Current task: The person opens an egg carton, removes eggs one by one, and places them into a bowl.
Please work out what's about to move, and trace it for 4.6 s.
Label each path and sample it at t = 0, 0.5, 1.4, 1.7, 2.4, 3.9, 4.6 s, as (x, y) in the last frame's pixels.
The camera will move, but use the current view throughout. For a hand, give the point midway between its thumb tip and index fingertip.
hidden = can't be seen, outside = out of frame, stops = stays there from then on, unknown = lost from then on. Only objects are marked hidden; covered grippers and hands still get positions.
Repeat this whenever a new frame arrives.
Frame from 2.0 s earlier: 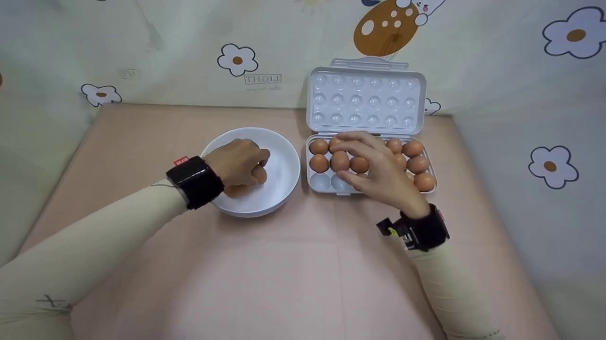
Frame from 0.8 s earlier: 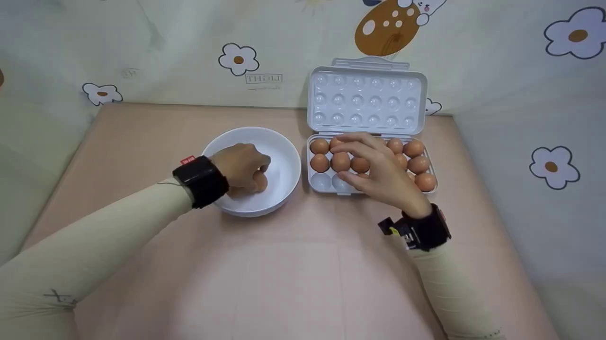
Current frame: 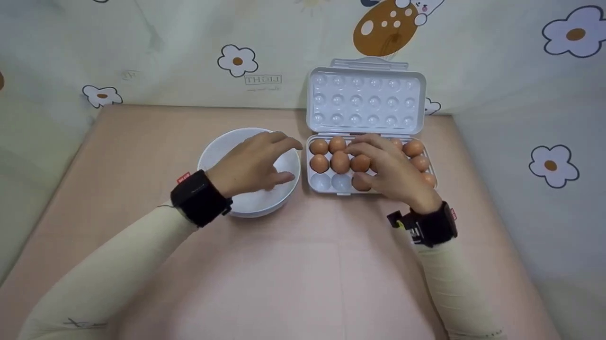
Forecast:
brown egg: (361, 182) (361, 182) (361, 181) (360, 181) (358, 169) (320, 161) (269, 144)
left hand: (292, 166) (319, 179) (334, 192) (334, 190) (333, 184) (319, 163) (267, 149)
right hand: (348, 167) (351, 182) (357, 187) (356, 185) (352, 169) (338, 162) (356, 162)

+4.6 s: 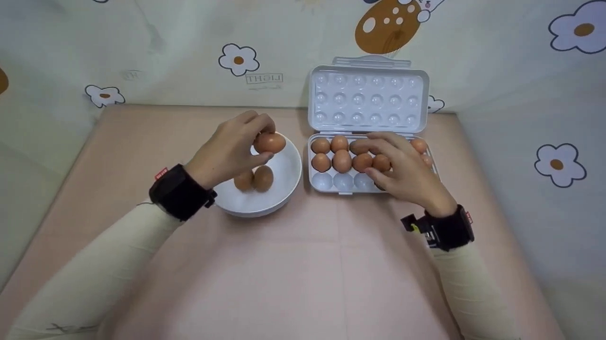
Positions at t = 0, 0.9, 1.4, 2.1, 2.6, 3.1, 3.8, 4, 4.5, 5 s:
brown egg: (270, 144) (243, 156) (242, 164) (242, 170) stops
left hand: (268, 149) (240, 157) (239, 165) (244, 170) (279, 159) (320, 173) (345, 193) (347, 197) (345, 196) (341, 189)
right hand: (358, 161) (362, 163) (362, 163) (362, 166) (370, 171) (374, 177) (380, 182) (381, 183) (382, 183) (376, 175)

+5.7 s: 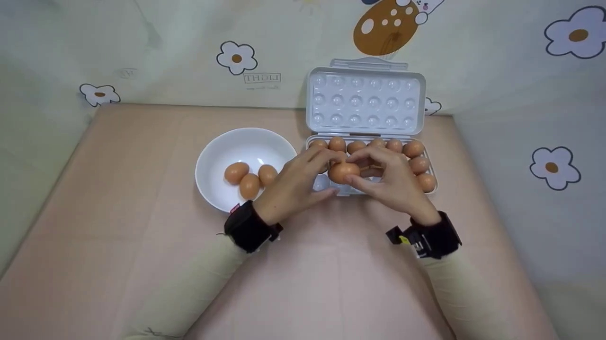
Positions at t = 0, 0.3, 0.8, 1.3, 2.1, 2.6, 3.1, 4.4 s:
brown egg: (344, 173) (339, 174) (336, 173) (315, 161) (270, 143) (253, 145) (246, 156) (248, 168)
left hand: (338, 177) (337, 176) (336, 175) (314, 163) (269, 149) (250, 150) (245, 158) (248, 167)

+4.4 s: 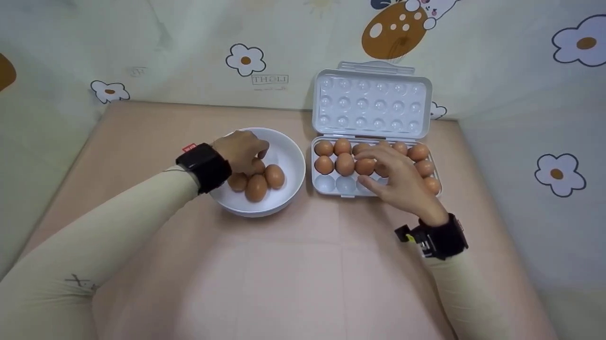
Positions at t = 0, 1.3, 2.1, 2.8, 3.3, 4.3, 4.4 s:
brown egg: hidden (406, 185) (406, 185) (406, 181) (373, 168) (337, 181) (336, 181)
left hand: (255, 166) (315, 184) (328, 194) (327, 191) (328, 186) (335, 184) (334, 184)
right hand: (353, 172) (399, 184) (403, 187) (403, 183) (367, 171) (335, 182) (335, 181)

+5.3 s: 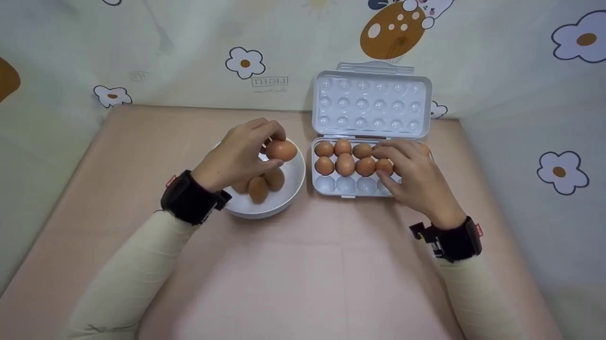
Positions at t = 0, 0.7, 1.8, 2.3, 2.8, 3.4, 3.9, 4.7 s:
brown egg: (280, 150) (268, 147) (268, 161) stops
left hand: (278, 156) (265, 150) (266, 162) (269, 165) (292, 157) (323, 183) (344, 201) (346, 206)
right hand: (374, 165) (376, 166) (376, 167) (384, 163) (406, 163) (417, 179) (420, 185) (424, 189)

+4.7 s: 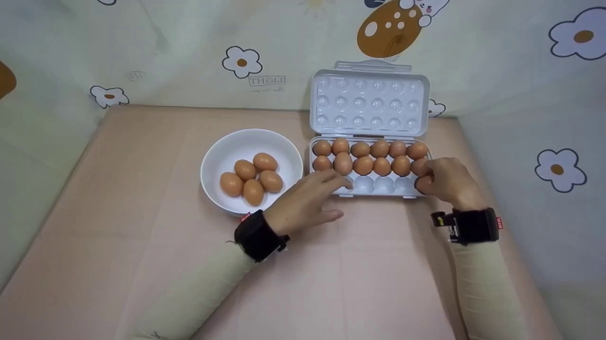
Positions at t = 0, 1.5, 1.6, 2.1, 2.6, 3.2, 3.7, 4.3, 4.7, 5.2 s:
brown egg: (425, 184) (342, 182) (340, 183) (326, 175) (294, 155) (273, 167) (272, 184) (271, 192) stops
left hand: (344, 205) (342, 184) (342, 184) (328, 178) (294, 161) (272, 172) (265, 185) (265, 189) (265, 194) (265, 194)
right hand: (422, 188) (341, 184) (340, 184) (348, 177) (359, 170) (360, 167) (360, 169) stops

